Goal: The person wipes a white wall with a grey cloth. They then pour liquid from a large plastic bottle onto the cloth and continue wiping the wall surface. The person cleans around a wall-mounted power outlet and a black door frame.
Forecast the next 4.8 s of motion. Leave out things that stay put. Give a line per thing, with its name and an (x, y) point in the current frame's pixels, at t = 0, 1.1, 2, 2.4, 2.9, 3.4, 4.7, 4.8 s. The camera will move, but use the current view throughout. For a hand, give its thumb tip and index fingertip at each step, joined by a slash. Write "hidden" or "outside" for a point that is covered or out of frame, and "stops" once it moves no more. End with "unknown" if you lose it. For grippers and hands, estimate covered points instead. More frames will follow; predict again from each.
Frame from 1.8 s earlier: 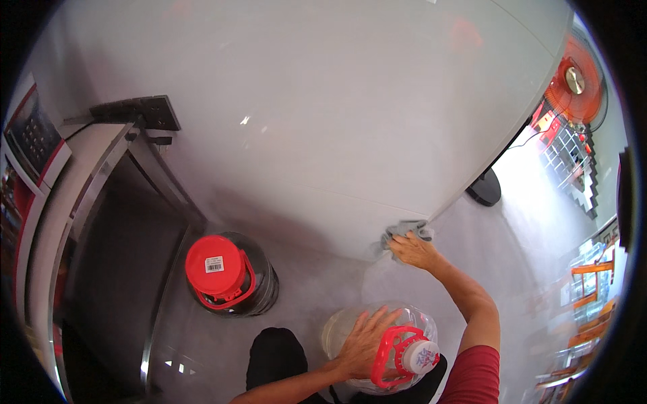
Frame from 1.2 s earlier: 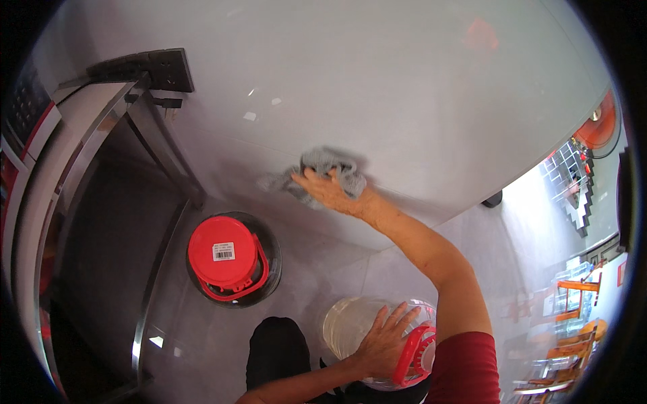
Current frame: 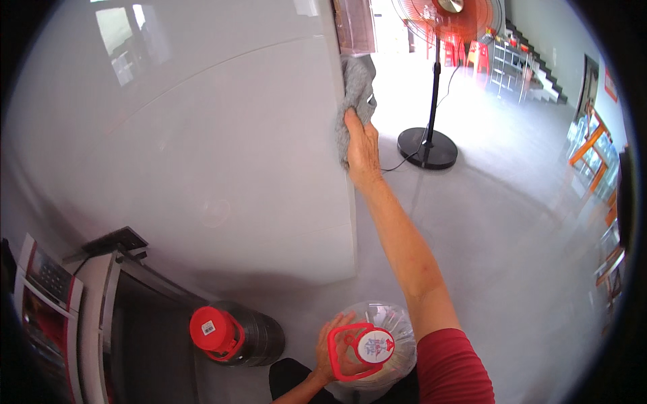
grey cloth: (357, 96) (382, 305) outside outside (515, 373) (584, 254) outside outside
large clear plastic bottle with red handle: (372, 345) (365, 352) (366, 340) (331, 354) (337, 348) stops
left hand: (378, 361)/(364, 325) (333, 388)/(336, 359) (336, 350)/(334, 356) (307, 369)/(306, 370) (318, 390)/(313, 379) (567, 260)/(554, 251) unknown
right hand: (349, 115)/(340, 123) (385, 336)/(380, 316) outside outside (520, 383)/(515, 374) (601, 210)/(587, 205) outside outside

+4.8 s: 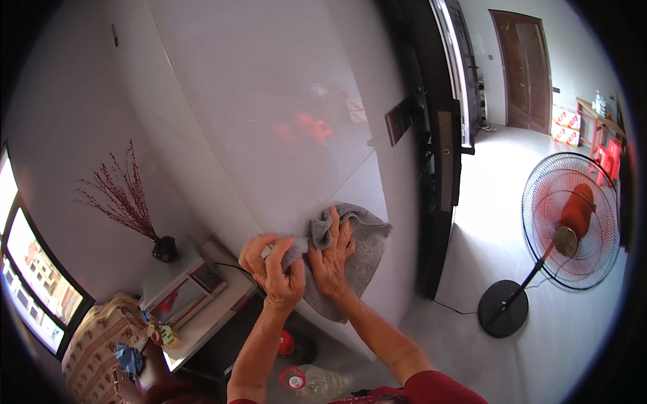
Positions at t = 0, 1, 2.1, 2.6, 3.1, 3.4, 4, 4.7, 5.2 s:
grey cloth: (346, 250) (342, 218) (394, 255) (340, 226) (359, 201) (380, 239) (383, 276) (342, 264) (371, 323)
left hand: (293, 256)/(287, 239) (322, 275)/(268, 225) (292, 250)/(253, 221) (298, 248)/(259, 216) (291, 248)/(255, 214) (283, 249)/(254, 217) (293, 241)/(267, 209) (302, 248)/(268, 204) (287, 246)/(259, 216)
right hand: (307, 246)/(331, 213) (303, 240)/(316, 196) (390, 243)/(398, 239) (329, 234)/(354, 202) (352, 199)/(369, 173) (379, 238)/(385, 228) (386, 272)/(393, 267) (323, 269)/(343, 249) (365, 311)/(374, 308)

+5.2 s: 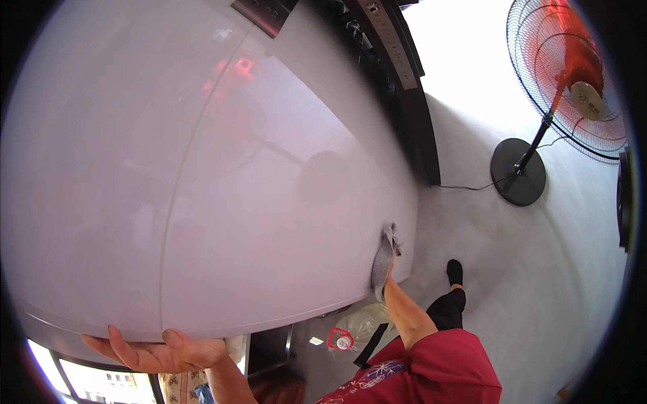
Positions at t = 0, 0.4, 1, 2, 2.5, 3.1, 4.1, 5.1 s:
grey cloth: (385, 255) (353, 207) (181, 167) (217, 260) (292, 125) (372, 110) (306, 234) (394, 210)
left hand: (167, 331)/(109, 322) (178, 325)/(111, 316) (225, 354)/(125, 322) (237, 338)/(134, 341) (293, 315)/(210, 326) (273, 299)/(206, 326) (261, 317)/(200, 343) (286, 314)/(240, 322)
right hand: (371, 245)/(380, 235) (347, 207)/(348, 197) (184, 211)/(133, 169) (229, 302)/(177, 293) (270, 139)/(276, 106) (356, 99)/(360, 94) (286, 283)/(286, 243) (392, 203)/(395, 200)

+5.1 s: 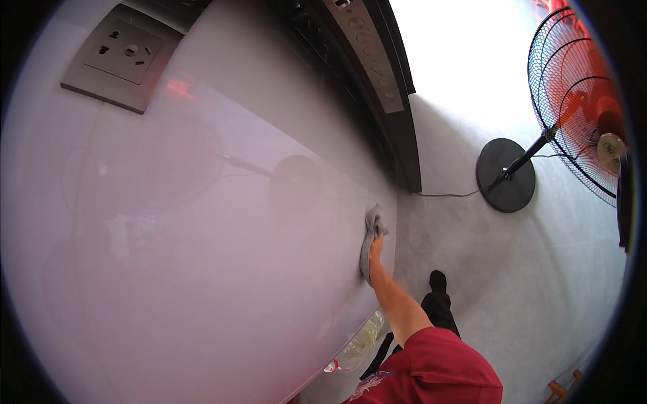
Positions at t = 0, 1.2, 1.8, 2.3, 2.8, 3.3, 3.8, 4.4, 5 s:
grey cloth: (373, 234) (319, 201) (376, 257) (357, 253) (302, 351) (361, 292) (353, 293) (319, 220) (372, 218)
left hand: (262, 393)/(221, 401) outside (253, 398)/(217, 401) (243, 395)/(215, 399) (253, 393)/outside (234, 393)/outside (235, 383)/outside (241, 389)/outside (241, 386)/(212, 402)
right hand: (371, 228)/(374, 222) (312, 213)/(325, 187) (375, 253)/(379, 250) (351, 254)/(358, 250) (286, 374)/(287, 366) (351, 298)/(363, 294) (339, 303)/(350, 291) (297, 243)/(315, 209) (364, 217)/(373, 216)

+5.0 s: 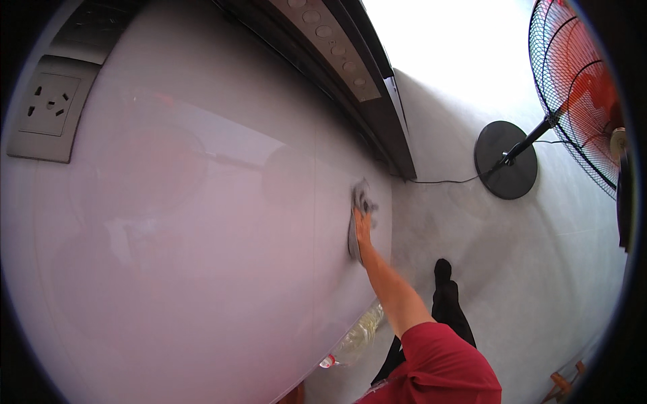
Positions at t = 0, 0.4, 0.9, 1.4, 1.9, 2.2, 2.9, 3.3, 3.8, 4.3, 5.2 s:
grey cloth: (361, 210) (360, 289) (294, 324) (218, 288) (290, 190) outside outside hidden hidden hidden outside
black door: (344, 69) (344, 69) (344, 69) (344, 69) (344, 69) outside (324, 9) (410, 14) outside outside hidden
left hand: (229, 392)/outside (234, 395)/outside (233, 388)/outside (240, 386)/(201, 396) (241, 392)/(219, 390) (236, 395)/(216, 398) (236, 400)/outside (236, 398)/(214, 403) (231, 389)/(208, 395) (231, 389)/(208, 398) (230, 400)/outside
right hand: (352, 209)/(363, 207) (355, 288)/(361, 285) (278, 347)/(289, 322) (218, 311)/(200, 293) (295, 185)/(293, 152) unknown

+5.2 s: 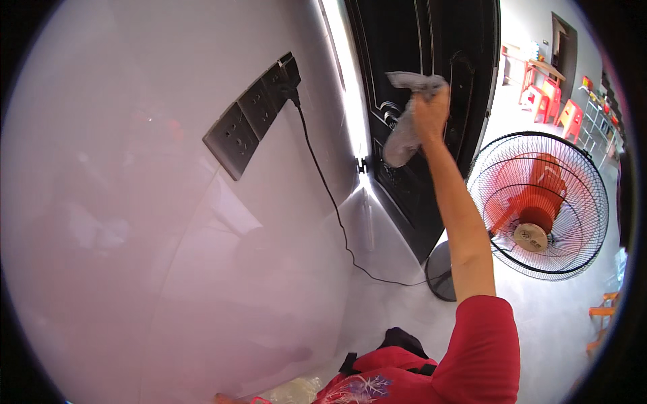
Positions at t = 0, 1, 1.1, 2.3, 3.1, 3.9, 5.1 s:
grey cloth: (411, 113) (250, 31) (251, 31) (300, 135) (320, 180) (294, 166) (289, 192)
left hand: (209, 388)/(174, 398) (243, 260)/(236, 245) (243, 260)/(237, 246) (238, 264)/(236, 254) (234, 278)/(233, 270) (248, 262)/(252, 254) (261, 256)/(255, 246)
right hand: (417, 91)/(428, 78) (217, 55)/(228, 18) (221, 51)/(232, 16) (291, 155)/(289, 133) (311, 178)/(314, 185) (278, 180)/(280, 165) (279, 200)/(286, 189)

